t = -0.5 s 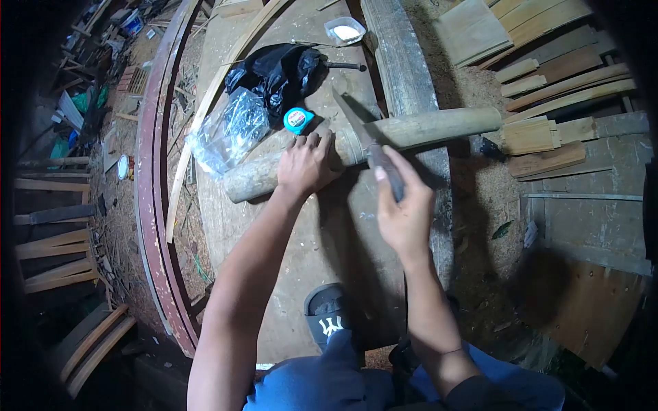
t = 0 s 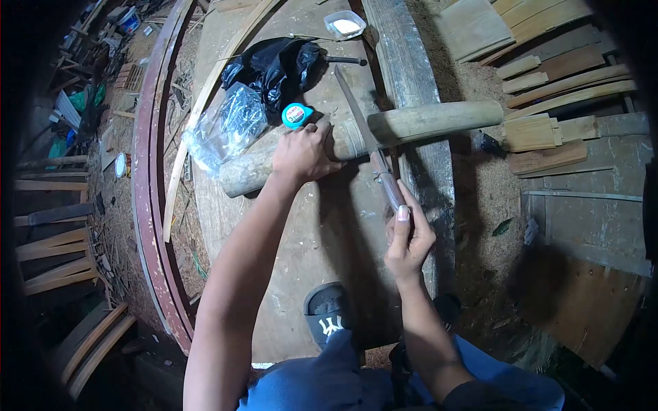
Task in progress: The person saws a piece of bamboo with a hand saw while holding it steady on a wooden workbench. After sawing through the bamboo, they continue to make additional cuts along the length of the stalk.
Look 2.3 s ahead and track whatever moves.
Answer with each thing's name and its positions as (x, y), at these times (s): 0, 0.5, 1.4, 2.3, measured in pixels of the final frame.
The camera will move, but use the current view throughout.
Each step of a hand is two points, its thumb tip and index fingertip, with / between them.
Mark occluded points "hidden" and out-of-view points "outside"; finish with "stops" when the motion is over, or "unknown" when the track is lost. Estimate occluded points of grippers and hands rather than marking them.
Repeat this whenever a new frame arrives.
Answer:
hand saw with brown handle: (372, 147) (371, 149) (367, 150) (392, 144)
thick bamboo stalk: (362, 135) (362, 134) (362, 137) (381, 137)
left hand: (338, 165)/(326, 118) (337, 163)/(326, 117) (336, 160)/(326, 120) (361, 164)/(345, 124)
right hand: (400, 206)/(398, 183) (397, 203)/(397, 178) (389, 205)/(391, 179) (408, 198)/(412, 171)

